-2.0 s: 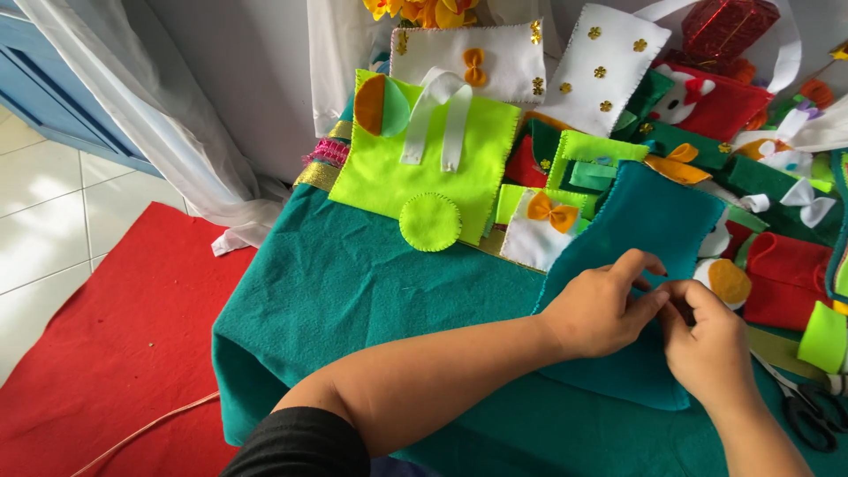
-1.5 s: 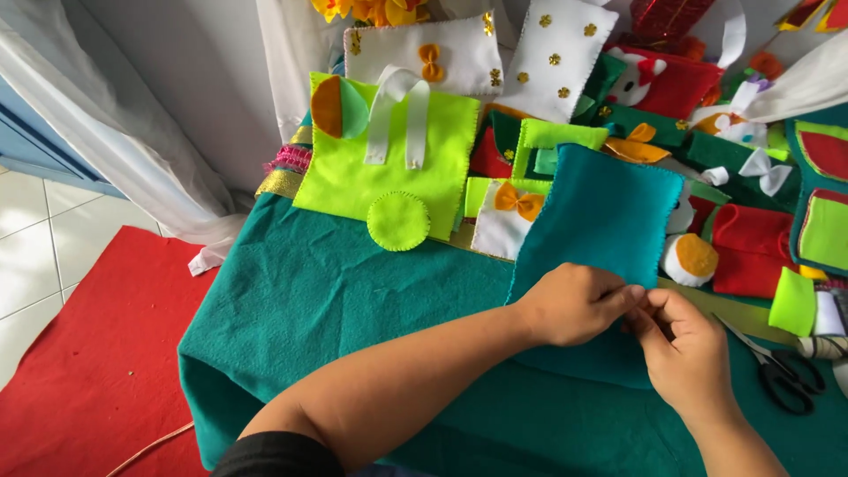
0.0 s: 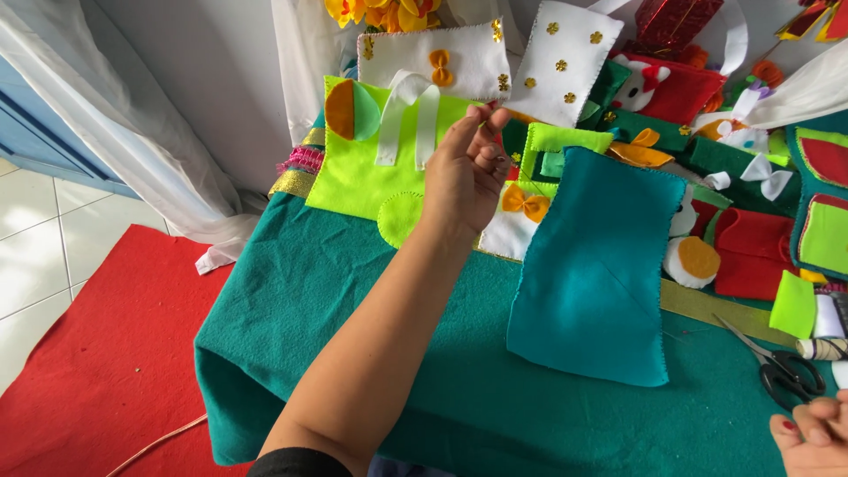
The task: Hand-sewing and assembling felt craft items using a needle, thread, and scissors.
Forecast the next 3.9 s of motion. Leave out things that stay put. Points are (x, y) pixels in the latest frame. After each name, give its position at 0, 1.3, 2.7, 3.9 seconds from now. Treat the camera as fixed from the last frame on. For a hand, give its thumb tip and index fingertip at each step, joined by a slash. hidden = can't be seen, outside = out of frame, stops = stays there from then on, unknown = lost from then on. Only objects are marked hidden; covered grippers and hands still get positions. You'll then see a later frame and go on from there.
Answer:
thin dark thread: (496, 109) (458, 176) stops
left hand: (476, 111)/(482, 113) (643, 268)/(650, 239) (626, 366)/(647, 306) (631, 364)/(647, 301)

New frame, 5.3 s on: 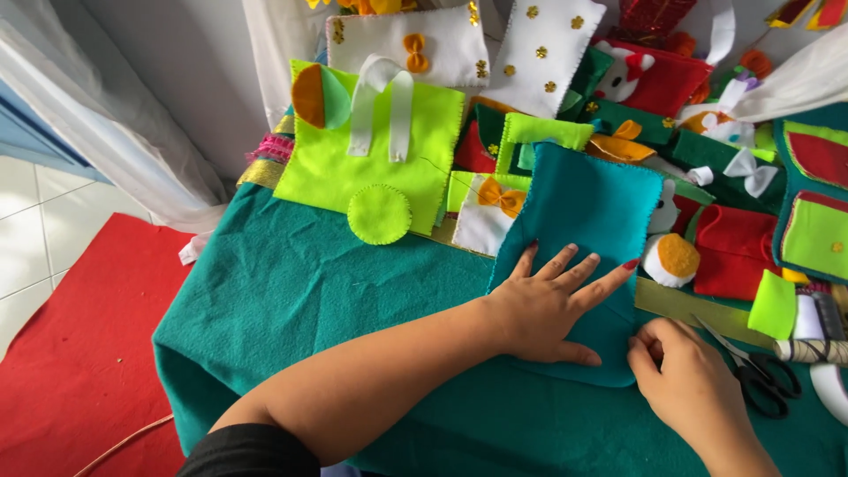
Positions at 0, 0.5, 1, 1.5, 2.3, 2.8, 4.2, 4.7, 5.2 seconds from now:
teal felt pouch: (576, 262) (576, 262) (576, 262) (576, 262) (576, 262) (576, 262) (576, 262) (572, 259) outside
left hand: (608, 364)/(629, 268) (620, 296)/(609, 294) (627, 331)/(606, 290) (606, 309)/(615, 300) (597, 290)/(628, 282) (609, 286)/(645, 274) (614, 296)/(630, 300) (618, 346)/(640, 369) (843, 138)/outside
right hand: (634, 349)/(643, 361) (631, 341)/(643, 348) (628, 335)/(644, 347) (632, 346)/(648, 353) (643, 350)/(646, 341) (599, 338)/(598, 334) unknown

